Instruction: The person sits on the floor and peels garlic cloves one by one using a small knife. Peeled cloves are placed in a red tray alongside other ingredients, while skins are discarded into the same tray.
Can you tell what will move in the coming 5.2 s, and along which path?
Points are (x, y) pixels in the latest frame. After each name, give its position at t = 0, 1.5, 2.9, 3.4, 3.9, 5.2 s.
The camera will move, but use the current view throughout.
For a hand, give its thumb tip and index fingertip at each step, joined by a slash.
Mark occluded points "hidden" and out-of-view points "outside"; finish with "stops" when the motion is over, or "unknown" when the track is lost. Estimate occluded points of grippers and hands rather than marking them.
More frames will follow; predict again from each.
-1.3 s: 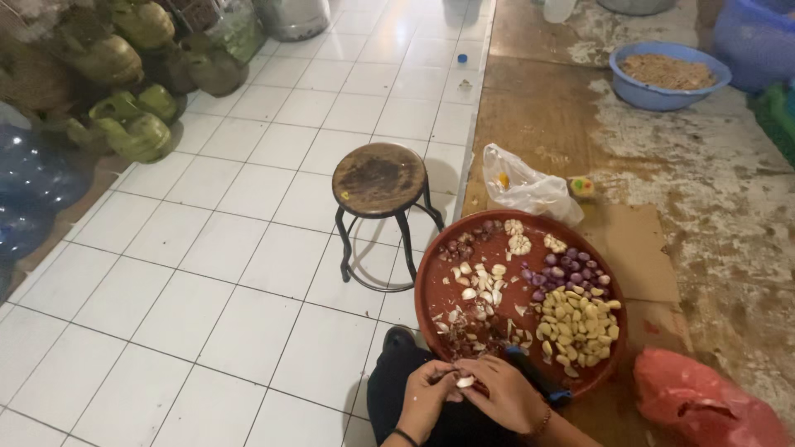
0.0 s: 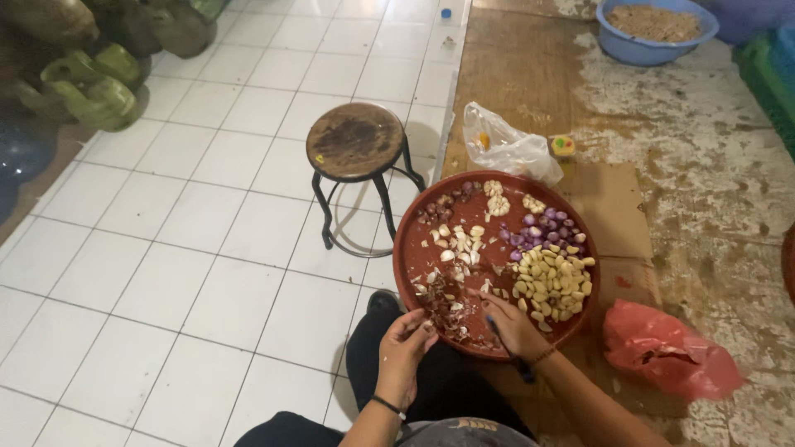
small knife with blue and black handle: (498, 333) (460, 344) (462, 347) (457, 342) (456, 340) (473, 369)
garlic clove: (427, 327) (442, 338) (444, 344) (446, 342) (446, 339) (445, 334)
left hand: (424, 327)/(424, 314) (444, 332)/(442, 328) (446, 342)/(446, 341) (450, 339)/(451, 338) (447, 340)/(443, 339) (434, 328)/(436, 321)
right hand: (491, 308)/(476, 294) (462, 347)/(444, 319) (465, 351)/(450, 318) (468, 345)/(453, 326) (463, 342)/(447, 322) (469, 345)/(451, 328)

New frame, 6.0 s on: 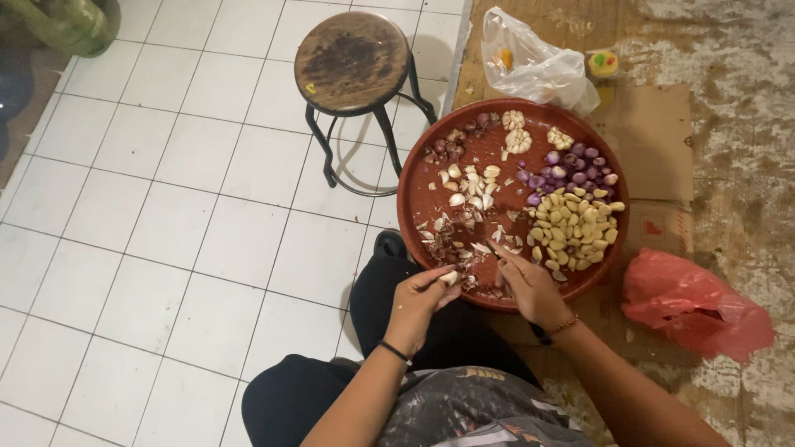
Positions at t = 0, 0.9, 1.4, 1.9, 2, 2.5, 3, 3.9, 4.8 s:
small knife with blue and black handle: (512, 281) (474, 296) (469, 293) (470, 289) (470, 288) (490, 306) (487, 306) (474, 286) (483, 307)
garlic clove: (450, 278) (449, 275) (448, 276) (448, 271) (447, 269) (452, 270) (456, 266) (450, 264) (449, 261)
left hand: (444, 279)/(453, 268) (447, 280)/(445, 271) (450, 281)/(449, 273) (451, 278)/(449, 264) (452, 276)/(449, 268) (451, 277)/(450, 266) (453, 271)/(452, 259) (447, 268)/(449, 250) (450, 268)/(453, 260)
right hand: (505, 265)/(492, 244) (470, 309)/(460, 260) (476, 301)/(457, 266) (479, 292)/(457, 268) (479, 292)/(458, 267) (484, 281)/(463, 264) (483, 289)/(467, 253) (478, 288)/(463, 253) (475, 289)/(460, 256)

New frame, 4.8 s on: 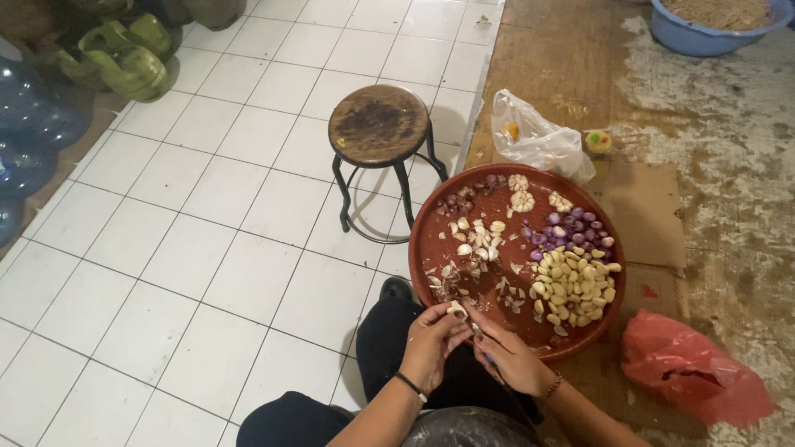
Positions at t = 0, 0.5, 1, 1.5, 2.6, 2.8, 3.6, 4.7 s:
small knife with blue and black handle: (487, 355) (478, 334) (481, 335) (527, 326) (482, 327) (507, 345) (472, 329) (480, 331)
garlic clove: (456, 308) (455, 313) (459, 319) (460, 324) (461, 319) (462, 315) (463, 318) (457, 309)
left hand: (456, 314)/(459, 307) (455, 320)/(458, 307) (460, 324)/(462, 311) (462, 333)/(460, 311) (460, 325)/(460, 316) (461, 322)/(462, 311) (461, 326)/(461, 307) (452, 314)/(454, 298)
right hand: (479, 337)/(466, 304) (483, 342)/(465, 316) (488, 342)/(475, 319) (518, 314)/(511, 288) (483, 333)/(471, 301) (495, 324)/(487, 294) (477, 339)/(470, 297) (479, 338)/(471, 298)

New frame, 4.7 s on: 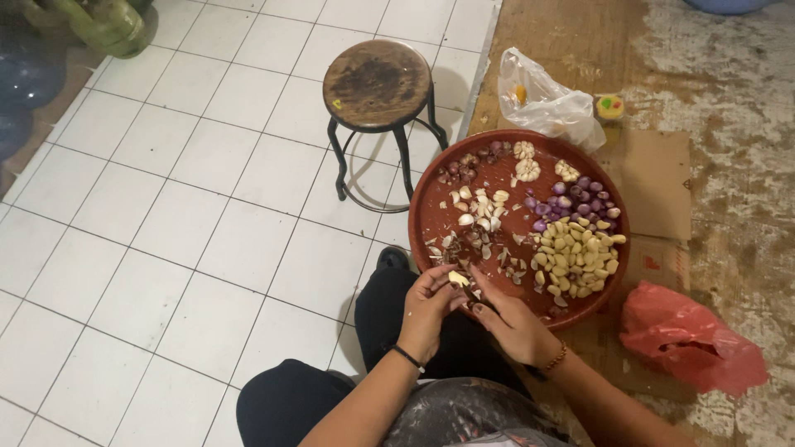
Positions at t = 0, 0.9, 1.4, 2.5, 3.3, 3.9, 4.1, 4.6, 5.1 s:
small knife with blue and black handle: (482, 300) (506, 287) (504, 276) (543, 326) (517, 293) stops
garlic clove: (458, 278) (453, 285) (447, 291) (478, 307) hidden hidden hidden hidden hidden
garlic clove: hidden hidden hidden hidden hidden (488, 209) (449, 265) (430, 292) (414, 306)
left hand: (453, 283)/(455, 267) (452, 286)/(454, 278) (442, 284)/(448, 282) (415, 338)/(421, 313) (418, 279)/(438, 271) (428, 284)/(433, 270) (436, 289)/(429, 264) (424, 286)/(430, 281) (417, 308)/(418, 301)
right hand: (480, 308)/(473, 267) (491, 275)/(500, 249) (497, 279)/(498, 267) (480, 296)/(469, 290) (525, 189)/(525, 177) (489, 212)/(488, 204) (455, 267)/(451, 262) (444, 286)/(439, 278) (489, 222)/(492, 200)

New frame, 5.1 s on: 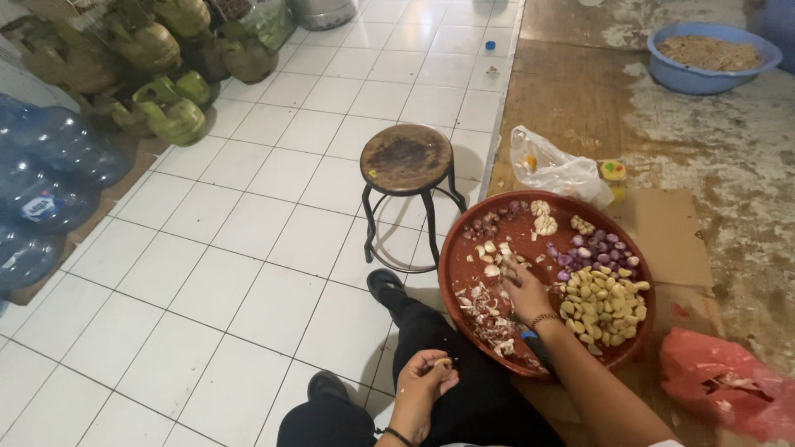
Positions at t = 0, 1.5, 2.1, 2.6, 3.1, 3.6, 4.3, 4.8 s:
small knife with blue and black handle: (534, 344) (447, 375) (461, 376) (466, 381) (466, 378) (468, 377) (508, 395) (512, 389)
garlic clove: (442, 363) (429, 365) (442, 373) (444, 378) (449, 379) (453, 379) (463, 363) (458, 355)
left hand: (445, 364)/(445, 357) (427, 366)/(429, 359) (439, 368)/(442, 367) (444, 374)/(445, 371) (450, 376)/(451, 373) (455, 380)/(455, 376) (456, 362)/(458, 352) (460, 358)/(461, 343)
right hand: (505, 281)/(505, 260) (449, 386)/(441, 357) (457, 388)/(451, 361) (460, 392)/(454, 364) (460, 389)/(457, 365) (466, 390)/(461, 368) (483, 362)/(470, 367) (492, 354)/(479, 357)

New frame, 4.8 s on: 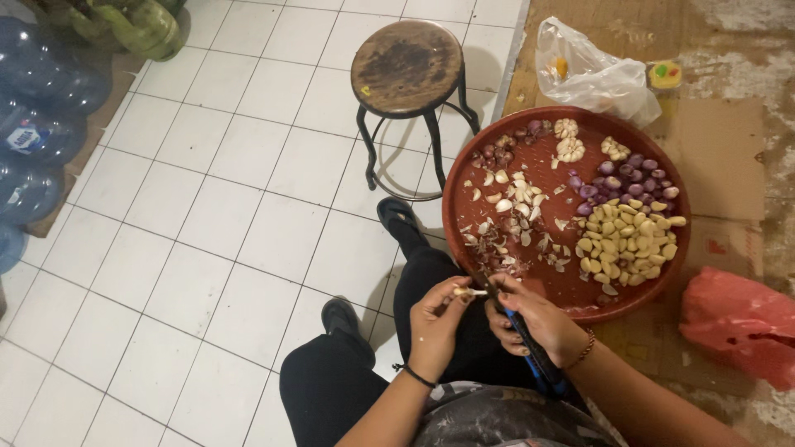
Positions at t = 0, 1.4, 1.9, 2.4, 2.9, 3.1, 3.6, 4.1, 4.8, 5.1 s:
small knife with blue and black handle: (520, 330) (506, 312) (532, 281) (502, 310) (487, 302) (487, 302) (495, 294) (493, 299) (498, 303) (509, 296)
right hand: (502, 292)/(488, 294) (505, 306)/(484, 274) (528, 282)/(520, 253) (495, 319)/(485, 273) (489, 317)/(474, 275) (489, 316)/(474, 274) (499, 303)/(480, 269) (497, 316)/(479, 277) (502, 313)/(483, 280) (517, 306)/(501, 273)

